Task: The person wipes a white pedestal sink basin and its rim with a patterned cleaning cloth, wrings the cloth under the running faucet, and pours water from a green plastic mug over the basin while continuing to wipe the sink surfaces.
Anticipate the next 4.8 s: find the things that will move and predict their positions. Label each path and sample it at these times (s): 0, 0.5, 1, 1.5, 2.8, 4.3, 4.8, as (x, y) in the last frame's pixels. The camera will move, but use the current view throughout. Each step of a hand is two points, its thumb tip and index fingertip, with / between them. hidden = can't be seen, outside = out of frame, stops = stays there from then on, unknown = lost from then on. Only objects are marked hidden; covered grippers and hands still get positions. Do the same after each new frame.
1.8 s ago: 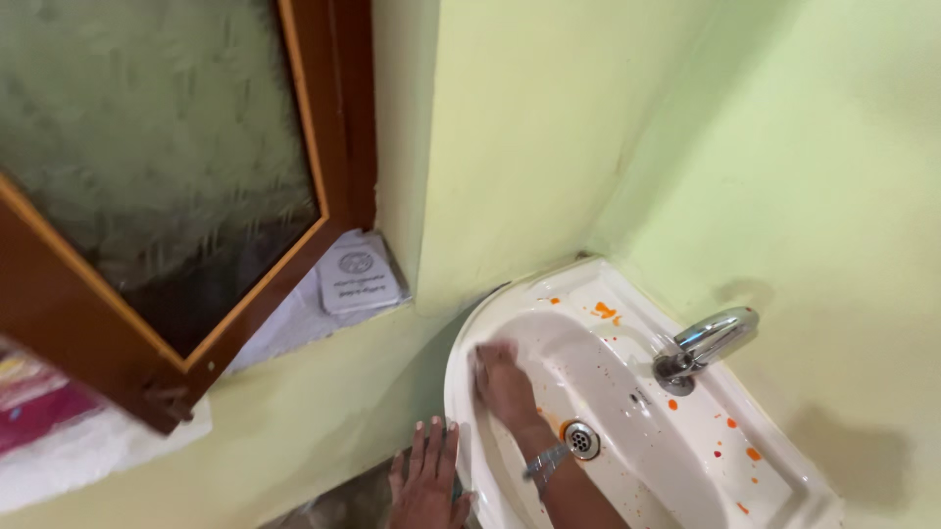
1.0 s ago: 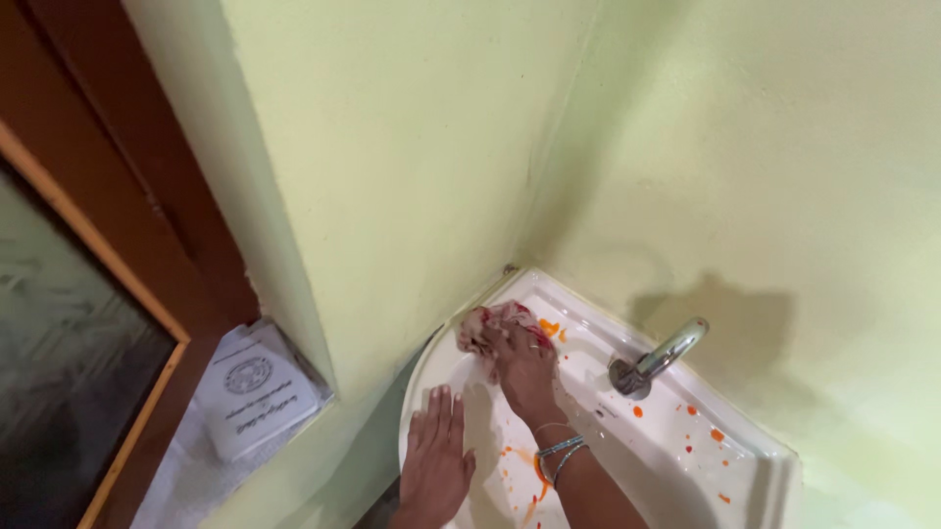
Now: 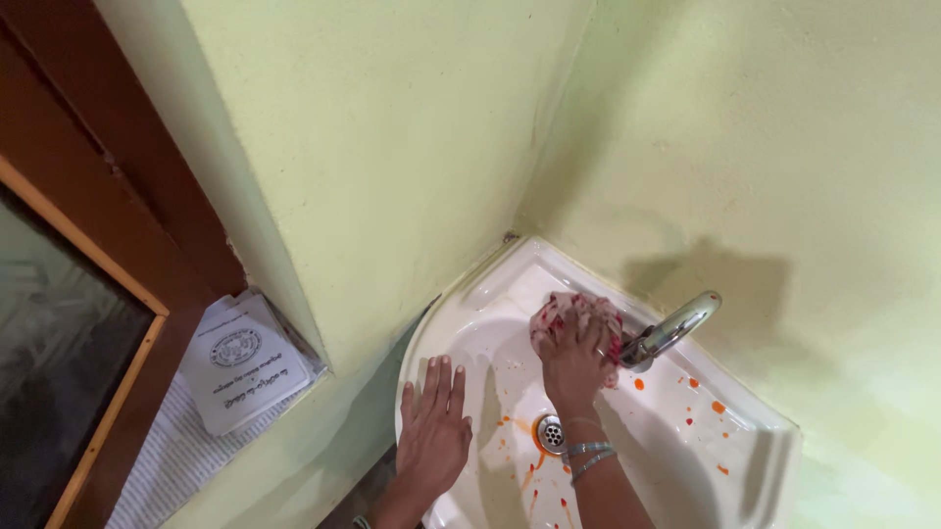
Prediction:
pink and red patterned cleaning cloth: (576, 323) (532, 291) (416, 369) outside (677, 474) (654, 457) outside
left hand: (466, 422)/(456, 368) (478, 415)/(460, 360) (465, 423)/(436, 366) (472, 421)/(454, 375) outside/(581, 511) outside/(562, 514) outside/(568, 501)
right hand: (541, 337)/(571, 309) (511, 306)/(523, 273) (416, 388)/(407, 375) outside (688, 493)/(678, 459) (680, 461)/(688, 453) outside

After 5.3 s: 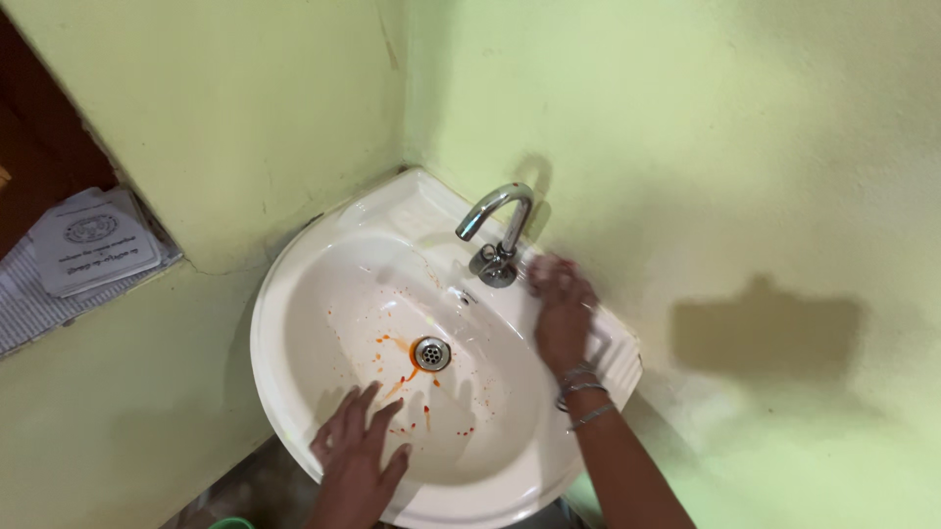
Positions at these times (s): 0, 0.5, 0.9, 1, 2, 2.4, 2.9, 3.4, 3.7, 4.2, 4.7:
pink and red patterned cleaning cloth: (553, 278) (544, 295) (503, 431) (509, 474) (562, 345) (550, 416) (415, 467) (289, 358) (288, 284) (300, 245) (293, 331)
left hand: (405, 453)/(397, 397) (421, 446)/(413, 395) (471, 460)/(475, 416) (481, 479)/(499, 430) (596, 373)/(588, 348) (548, 456)/(549, 416) (370, 527)/(386, 477) (295, 426)/(277, 380) (288, 347)/(270, 305) (300, 295)/(280, 256) (322, 384)/(316, 349)
right hand: (552, 303)/(555, 264) (559, 332)/(555, 304) (515, 459)/(517, 428) (523, 498)/(512, 466) (602, 359)/(615, 341) (547, 438)/(565, 409) (388, 515)/(402, 467) (298, 408)/(287, 364) (282, 316)/(271, 290) (294, 265)/(287, 246) (329, 389)/(322, 368)

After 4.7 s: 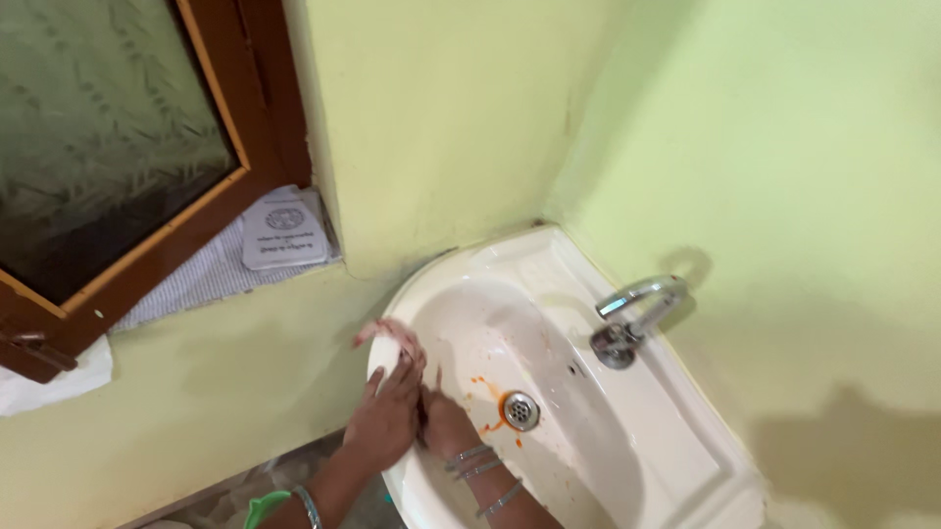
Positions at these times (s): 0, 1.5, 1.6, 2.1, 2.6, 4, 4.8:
pink and red patterned cleaning cloth: (401, 348) (458, 443) (473, 481) (676, 419) (617, 372) (641, 276) (623, 355)
left hand: (414, 408)/(418, 372) (434, 400)/(429, 368) (437, 397)/(430, 366) (443, 413)/(451, 384) (440, 412)/(448, 386) (439, 408)/(448, 383) (448, 428)/(457, 409)
right hand: (418, 414)/(416, 390) (452, 461)/(460, 419) (487, 510)/(481, 475) (687, 448)/(682, 404) (615, 403)/(610, 363) (631, 272)/(645, 251) (661, 340)/(670, 329)

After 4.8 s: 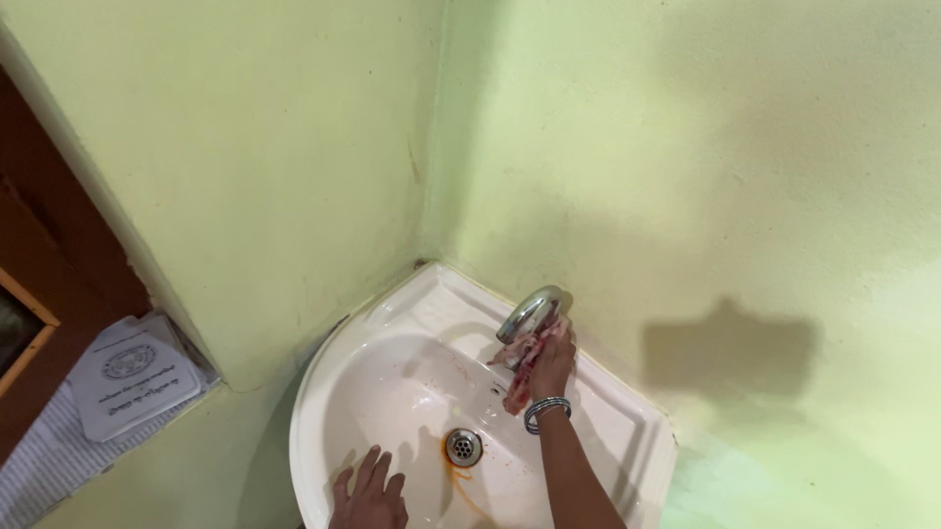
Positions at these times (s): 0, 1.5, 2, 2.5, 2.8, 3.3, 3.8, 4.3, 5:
pink and red patterned cleaning cloth: (529, 357) (524, 345) (506, 331) (497, 442) (582, 330) (531, 307) (541, 305) (548, 297) (562, 315)
left hand: (395, 498)/(398, 473) (487, 439)/(474, 418) (454, 443)/(439, 420) (473, 455)/(476, 442) (542, 347)/(523, 323) (530, 303)/(515, 291) (555, 280)/(534, 286) (538, 346)/(547, 322) (541, 338)/(518, 304)
right hand: (555, 333)/(558, 319) (530, 352)/(535, 340) (503, 338)/(516, 305) (515, 409)/(512, 399) (653, 303)/(656, 290) (543, 286)/(530, 281) (550, 280)/(531, 287) (552, 315)/(563, 281) (583, 315)/(585, 287)

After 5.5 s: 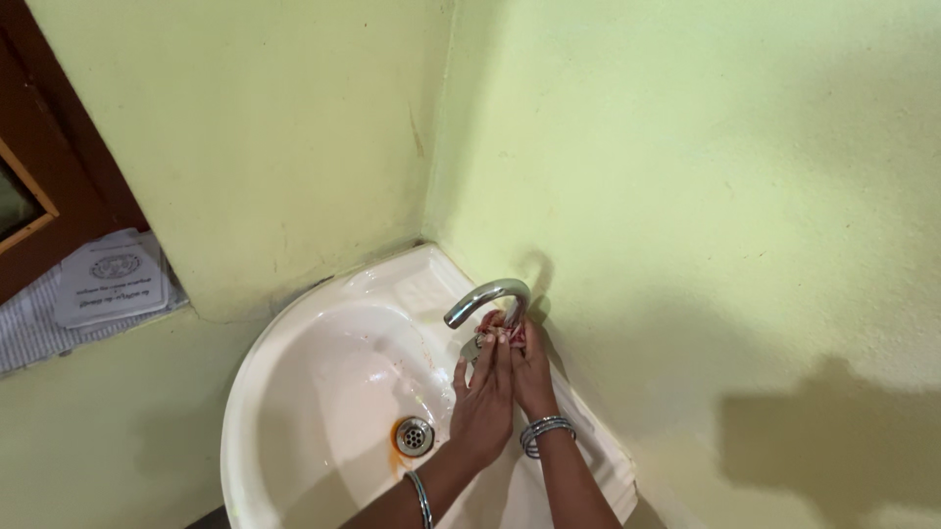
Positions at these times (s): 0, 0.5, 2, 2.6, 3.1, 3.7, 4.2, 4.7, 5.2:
pink and red patterned cleaning cloth: (503, 332) (500, 378) (482, 356) (527, 483) (510, 429) (516, 398) (555, 468) outside (608, 516)
left hand: (505, 389)/(499, 334) (489, 444)/(492, 392) (469, 349)/(478, 345) (456, 448)/(458, 443) (506, 496)/(509, 440) (523, 451)/(529, 399) outside/(553, 511) outside (583, 470)/(604, 446)
right hand: (507, 332)/(511, 309) (508, 409)/(508, 386) (482, 373)/(487, 339) (602, 453)/(590, 444) (541, 486)/(532, 438) (560, 469)/(550, 433) outside/(579, 506) outside outside

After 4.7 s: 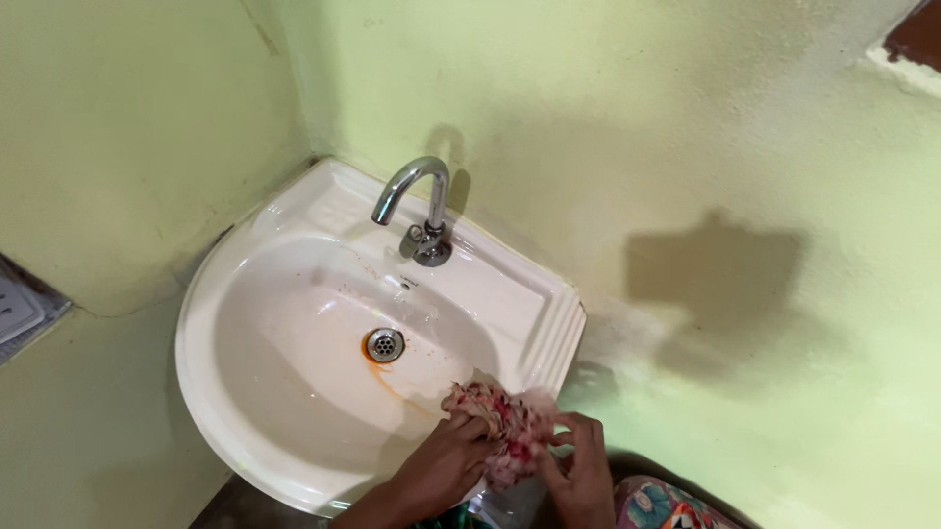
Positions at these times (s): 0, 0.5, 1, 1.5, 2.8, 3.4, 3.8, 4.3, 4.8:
pink and red patterned cleaning cloth: (504, 423) (565, 329) (558, 301) (526, 366) (217, 354) (266, 317) (273, 314) (312, 228) (363, 195)
left hand: (481, 472)/(499, 451) (536, 303)/(548, 277) (570, 336)/(562, 300) (533, 405)/(526, 371) (248, 375)/(221, 348) (268, 267)/(250, 243) (252, 300)/(244, 270) (273, 225)/(246, 204) (368, 218)/(370, 183)
right hand: (541, 452)/(555, 420) (618, 341)/(621, 326) (569, 319)/(584, 300) (535, 377)/(559, 355) (264, 398)/(260, 373) (334, 366)/(331, 331) (330, 345)/(326, 301) (373, 222)/(364, 211) (371, 239)/(374, 206)

